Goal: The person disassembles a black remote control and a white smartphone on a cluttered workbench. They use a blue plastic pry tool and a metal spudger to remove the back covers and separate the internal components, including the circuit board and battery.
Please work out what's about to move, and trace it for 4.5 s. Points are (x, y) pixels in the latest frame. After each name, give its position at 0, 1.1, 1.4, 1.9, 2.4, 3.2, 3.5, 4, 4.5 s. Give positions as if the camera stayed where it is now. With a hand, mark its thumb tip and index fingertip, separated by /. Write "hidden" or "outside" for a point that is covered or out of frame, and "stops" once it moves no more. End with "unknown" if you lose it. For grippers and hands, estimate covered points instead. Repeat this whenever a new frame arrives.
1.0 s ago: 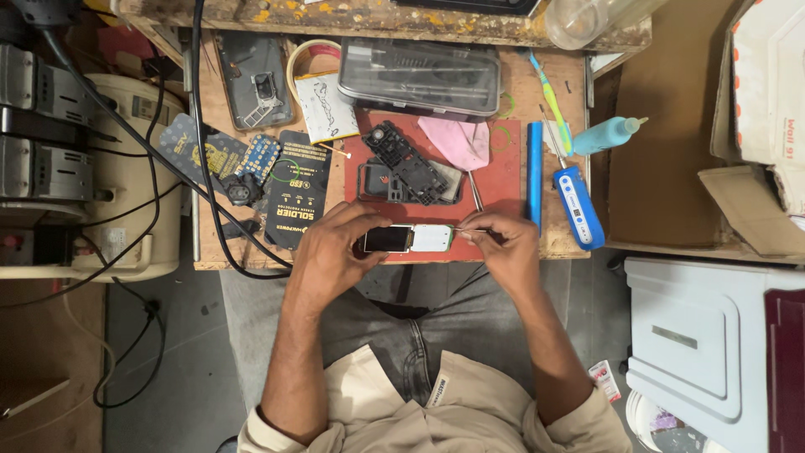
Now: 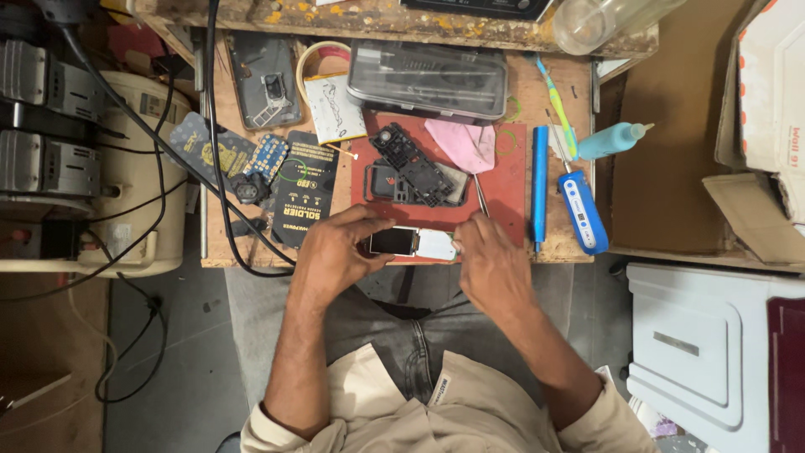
white keypad membrane sheet: (435, 244) (435, 240) (434, 240) (428, 242) (431, 288) (445, 74) (445, 73) (438, 71) (442, 66)
left hand: (390, 259)/(390, 221) (420, 270)/(424, 212) (422, 263)/(419, 218) (418, 259)/(418, 213) (416, 253)/(414, 208) (417, 263)/(418, 216) stops
right hand: (464, 247)/(463, 238) (445, 234)/(453, 230) (447, 234)/(455, 232) (446, 251)/(448, 243) (450, 272)/(449, 267) (464, 65)/(469, 62) (453, 71)/(467, 61) (445, 79)/(446, 56) (429, 97)/(423, 70)

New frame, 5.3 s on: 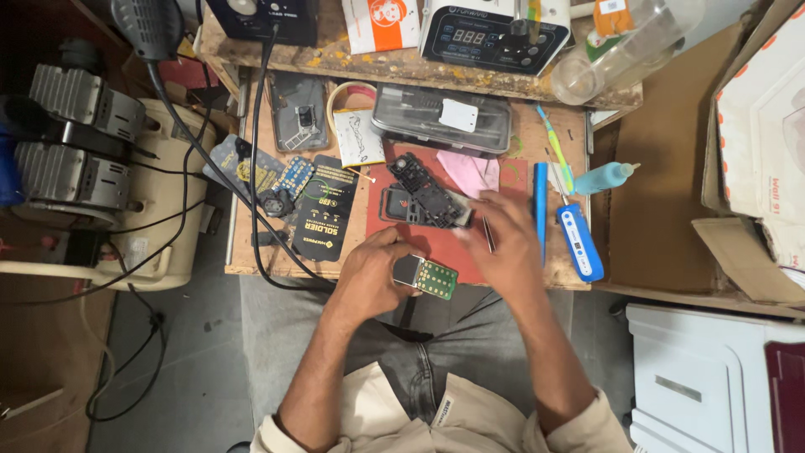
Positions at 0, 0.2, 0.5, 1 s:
black plastic phone inner frame: (425, 190) (422, 192) (435, 191) (431, 205)
right hand: (460, 233)/(472, 205) (426, 225)/(436, 194) (449, 221)/(457, 190) (479, 273)/(481, 243)

